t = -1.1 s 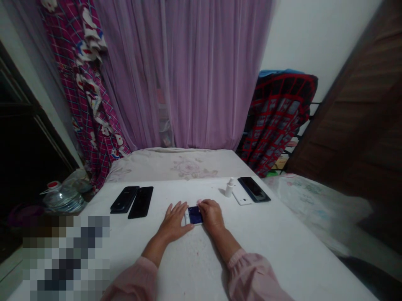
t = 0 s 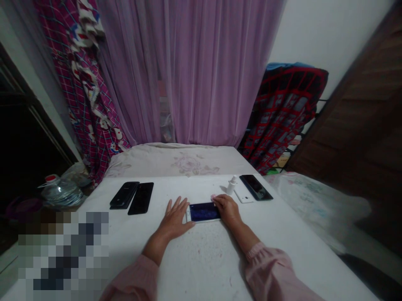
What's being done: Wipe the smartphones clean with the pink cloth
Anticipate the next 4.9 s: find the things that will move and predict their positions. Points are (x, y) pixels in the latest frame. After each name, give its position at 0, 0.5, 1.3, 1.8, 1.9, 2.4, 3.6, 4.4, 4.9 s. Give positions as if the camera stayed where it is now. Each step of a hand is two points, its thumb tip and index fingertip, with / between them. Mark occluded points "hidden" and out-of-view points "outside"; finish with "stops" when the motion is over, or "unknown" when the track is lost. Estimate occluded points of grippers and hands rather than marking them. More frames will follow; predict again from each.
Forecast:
small pink cloth: (214, 199) (216, 201) (207, 206) (205, 208) (202, 208) (203, 208) (213, 206) (210, 203) (214, 209)
right hand: (214, 200)/(211, 201) (216, 200)/(213, 202) (208, 210)/(204, 213) (206, 212)/(203, 214) (203, 213)/(200, 214) (205, 213)/(202, 214) (212, 207)/(212, 209) (211, 202)/(211, 204) (216, 208)/(216, 210)

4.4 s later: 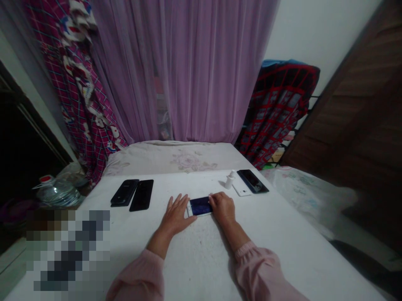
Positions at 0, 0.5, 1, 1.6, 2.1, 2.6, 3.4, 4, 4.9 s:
small pink cloth: (210, 197) (214, 203) (218, 206) (211, 195) (210, 203) (211, 206) (200, 191) (201, 201) (200, 189)
white smartphone with dark blue screen: (203, 206) (203, 204) (203, 205) (203, 205) (204, 207) (203, 208) (194, 199) (188, 199) (188, 199)
left hand: (194, 217)/(190, 199) (194, 216)/(190, 199) (194, 216)/(190, 199) (194, 217)/(190, 199) (193, 217)/(190, 199) (193, 218)/(190, 199) (181, 207)/(180, 191) stops
right hand: (210, 196)/(210, 199) (215, 202)/(216, 204) (218, 203)/(219, 206) (212, 193)/(210, 194) (208, 203)/(207, 205) (210, 206)/(209, 208) (201, 190)/(199, 191) (201, 199)/(199, 203) (200, 190)/(198, 191)

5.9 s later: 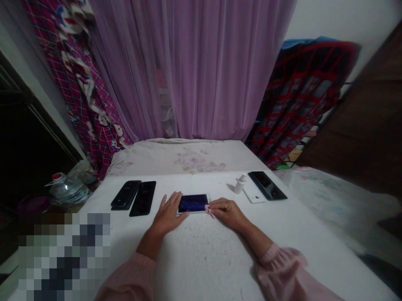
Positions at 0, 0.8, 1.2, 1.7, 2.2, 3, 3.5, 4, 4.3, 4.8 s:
small pink cloth: (208, 209) (205, 206) (203, 199) (202, 194) (204, 194) (202, 195) (200, 193) (201, 198) (201, 200) (203, 195)
right hand: (209, 209)/(208, 214) (206, 206)/(204, 208) (204, 200)/(202, 202) (202, 193)/(201, 196) (205, 195)/(203, 197) (203, 196)/(201, 198) (200, 193)/(199, 195) (202, 197)/(200, 200) (201, 199)/(199, 201) (204, 195)/(203, 198)

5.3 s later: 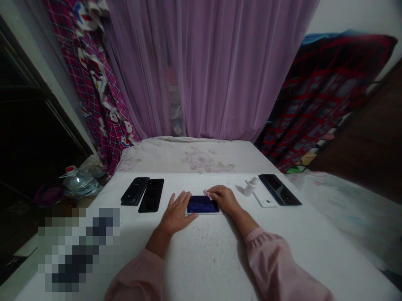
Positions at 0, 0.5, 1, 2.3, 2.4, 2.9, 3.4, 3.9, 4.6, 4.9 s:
small pink cloth: (207, 193) (208, 204) (209, 207) (206, 199) (206, 197) (207, 207) (208, 208) (207, 200) (208, 200) (209, 207)
right hand: (207, 193)/(206, 196) (208, 202)/(207, 207) (209, 207)/(208, 212) (207, 200)/(206, 201) (207, 197)/(205, 199) (207, 206)/(207, 209) (209, 206)/(209, 210) (208, 200)/(207, 201) (209, 200)/(208, 202) (209, 206)/(209, 209)

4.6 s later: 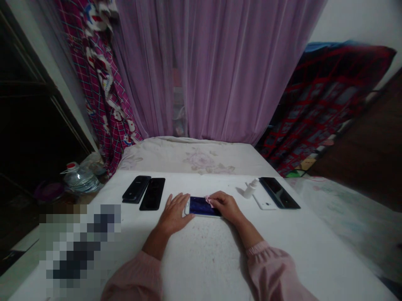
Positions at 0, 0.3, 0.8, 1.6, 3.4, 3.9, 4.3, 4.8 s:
small pink cloth: (209, 200) (209, 207) (209, 211) (208, 209) (205, 210) (203, 196) (199, 207) (195, 207)
right hand: (209, 200)/(208, 202) (210, 206)/(209, 209) (210, 211)/(209, 213) (208, 208)/(208, 212) (204, 207)/(207, 212) (203, 196)/(201, 198) (199, 206)/(199, 211) (196, 205)/(196, 209)

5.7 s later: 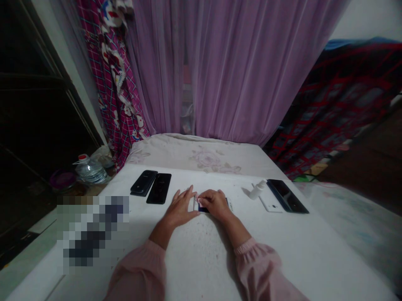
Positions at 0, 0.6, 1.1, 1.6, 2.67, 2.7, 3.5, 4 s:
small pink cloth: (200, 201) (206, 200) (218, 210) (224, 208) (225, 200) (224, 198) (225, 197) (228, 206)
left hand: (198, 212)/(195, 185) (197, 212)/(195, 185) (197, 212)/(195, 185) (196, 211)/(195, 185) (198, 212)/(199, 193) stops
right hand: (201, 200)/(197, 201) (207, 202)/(205, 204) (219, 208)/(220, 213) (225, 207)/(227, 213) (226, 200)/(223, 202) (225, 199)/(223, 200) (227, 198)/(225, 199) (229, 205)/(228, 209)

